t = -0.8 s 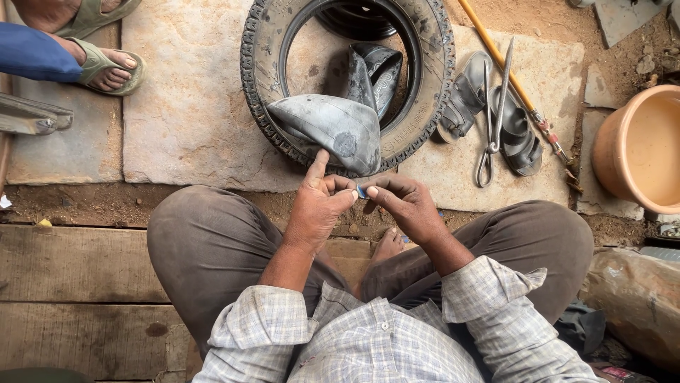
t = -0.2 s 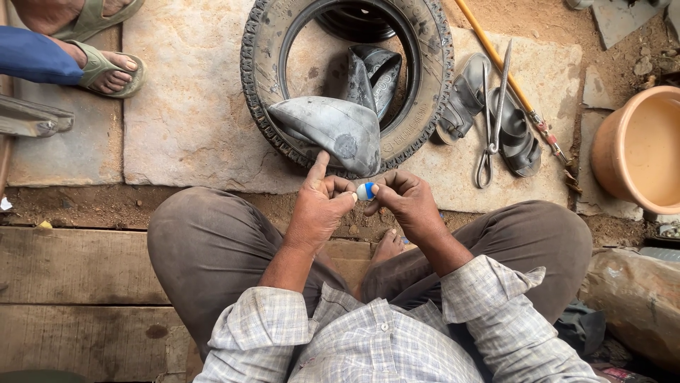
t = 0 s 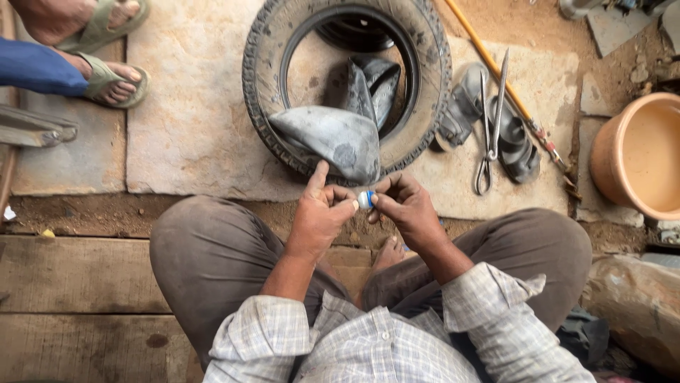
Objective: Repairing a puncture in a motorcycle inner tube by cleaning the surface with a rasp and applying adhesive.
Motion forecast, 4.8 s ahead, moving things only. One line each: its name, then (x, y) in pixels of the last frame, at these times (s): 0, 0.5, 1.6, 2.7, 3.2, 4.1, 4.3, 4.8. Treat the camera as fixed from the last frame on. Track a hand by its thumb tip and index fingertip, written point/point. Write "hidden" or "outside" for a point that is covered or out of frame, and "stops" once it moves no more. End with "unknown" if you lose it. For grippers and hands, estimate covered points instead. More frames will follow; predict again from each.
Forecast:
small round repair patch: (368, 199) (374, 151) (361, 169) (354, 179) (349, 185) (354, 181) stops
left hand: (353, 203)/(324, 164) (308, 164)/(321, 165) (324, 159)/(336, 158) (330, 168)/(344, 170) stops
right hand: (377, 195)/(377, 192) (386, 158)/(378, 149) (373, 168)/(370, 164) (363, 178)/(363, 176) (356, 192)/(361, 187) (365, 179)/(365, 175) stops

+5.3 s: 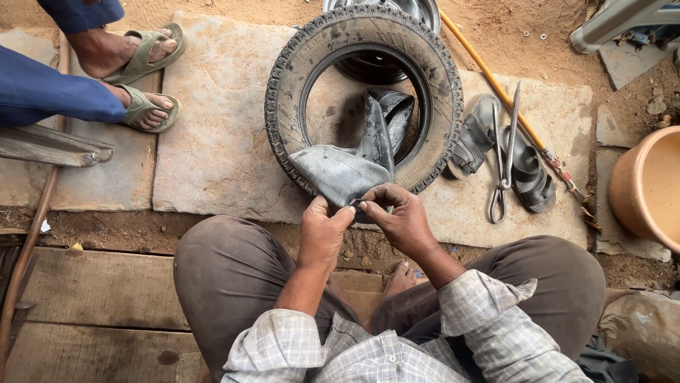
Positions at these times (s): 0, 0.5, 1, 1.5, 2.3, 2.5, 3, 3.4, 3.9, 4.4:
grey rubber inner tube: (351, 167) (349, 169) (351, 170) (349, 169) (351, 165) (351, 165) (350, 161) (350, 168) (363, 174) (337, 111)
blue patch backing film: hidden hidden hidden hidden hidden (359, 208) (364, 205) (437, 160) (417, 158) (399, 157)
left hand: (351, 207)/(350, 198) (354, 206)/(348, 193) (349, 204)/(349, 203) (334, 189)/(349, 198) (336, 189)/(350, 193) (337, 191)/(351, 196) (334, 189)/(348, 197) (358, 201)/(351, 195) (346, 190)/(344, 182) (337, 95)/(332, 81)
right hand: (365, 205)/(365, 202) (358, 206)/(362, 203) (360, 207)/(365, 204) (361, 208)/(366, 204) (363, 210)/(368, 207) (362, 212)/(366, 208) (364, 209)/(369, 204) (436, 164)/(439, 162) (426, 166)/(433, 152) (437, 173)/(436, 168)

